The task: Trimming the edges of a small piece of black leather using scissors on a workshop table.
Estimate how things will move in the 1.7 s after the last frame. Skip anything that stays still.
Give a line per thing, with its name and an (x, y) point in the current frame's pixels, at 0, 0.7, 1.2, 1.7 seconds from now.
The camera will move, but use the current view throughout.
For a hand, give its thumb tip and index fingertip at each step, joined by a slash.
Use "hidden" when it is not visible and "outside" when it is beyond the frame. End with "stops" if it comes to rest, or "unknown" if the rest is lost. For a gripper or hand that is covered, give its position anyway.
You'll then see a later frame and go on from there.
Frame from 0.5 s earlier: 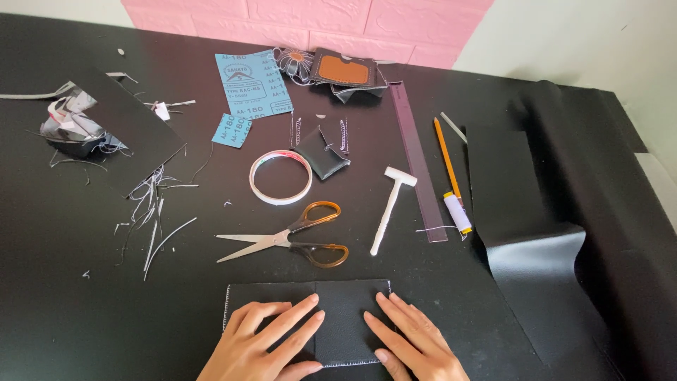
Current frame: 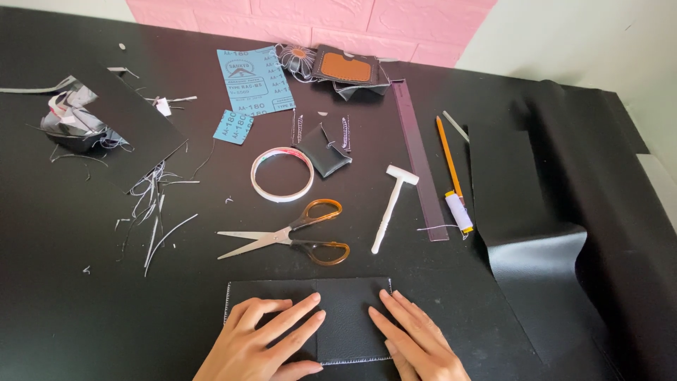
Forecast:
right hand: (391, 337)/(374, 312) (397, 340)/(385, 326) stops

